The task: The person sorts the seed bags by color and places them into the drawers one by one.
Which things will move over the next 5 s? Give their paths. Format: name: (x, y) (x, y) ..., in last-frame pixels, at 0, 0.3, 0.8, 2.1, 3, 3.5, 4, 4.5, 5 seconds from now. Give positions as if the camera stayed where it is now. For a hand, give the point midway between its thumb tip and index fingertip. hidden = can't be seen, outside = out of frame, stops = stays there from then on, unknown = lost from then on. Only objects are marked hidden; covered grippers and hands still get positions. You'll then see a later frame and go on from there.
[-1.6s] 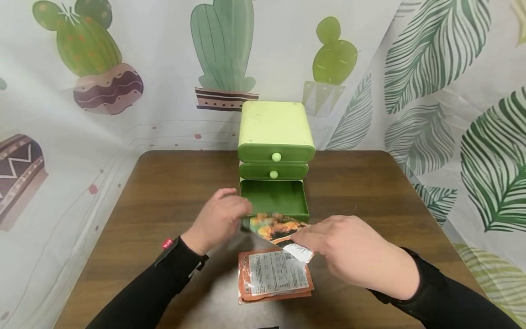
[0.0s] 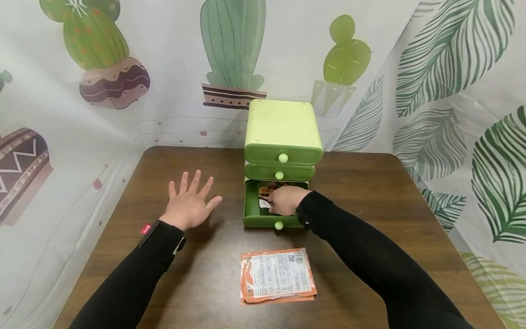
marigold seed packet: (267, 196) (268, 198) (270, 200) (283, 215) stops
marigold seed packet: (278, 274) (278, 274) (278, 274) (275, 274) (278, 238) (283, 253) (293, 225) (278, 197) (270, 199)
right hand: (264, 205) (266, 204) (274, 204) (283, 281) (290, 246) (290, 241) (319, 229) (294, 203) (277, 208)

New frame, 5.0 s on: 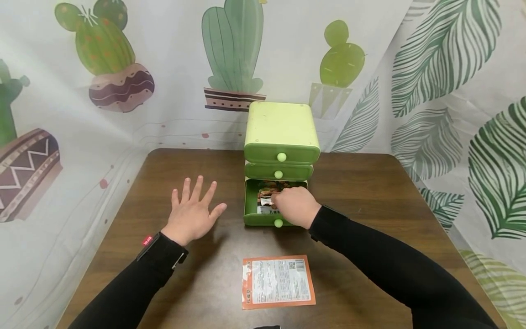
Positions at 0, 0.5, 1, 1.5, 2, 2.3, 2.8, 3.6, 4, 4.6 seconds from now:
marigold seed packet: (278, 281) (278, 281) (278, 281) (278, 281) (278, 281) (278, 281) (273, 279) (272, 254) (281, 255) (278, 249)
right hand: (276, 206) (270, 208) (266, 208) (265, 202) (275, 239) (276, 274) (280, 286) (289, 254) (281, 249) (286, 243)

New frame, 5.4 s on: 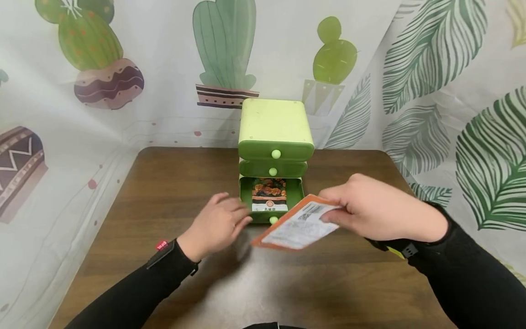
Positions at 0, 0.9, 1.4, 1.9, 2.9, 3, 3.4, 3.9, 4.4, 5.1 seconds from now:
marigold seed packet: (299, 225) (267, 191) (262, 192) (262, 192) (267, 195) (268, 195) (272, 191) stops
left hand: (248, 215) (204, 187) unknown
right hand: (319, 220) (275, 201) (268, 205) (264, 205) (271, 201) (271, 206) (264, 227) (268, 227) (270, 219) (268, 204)

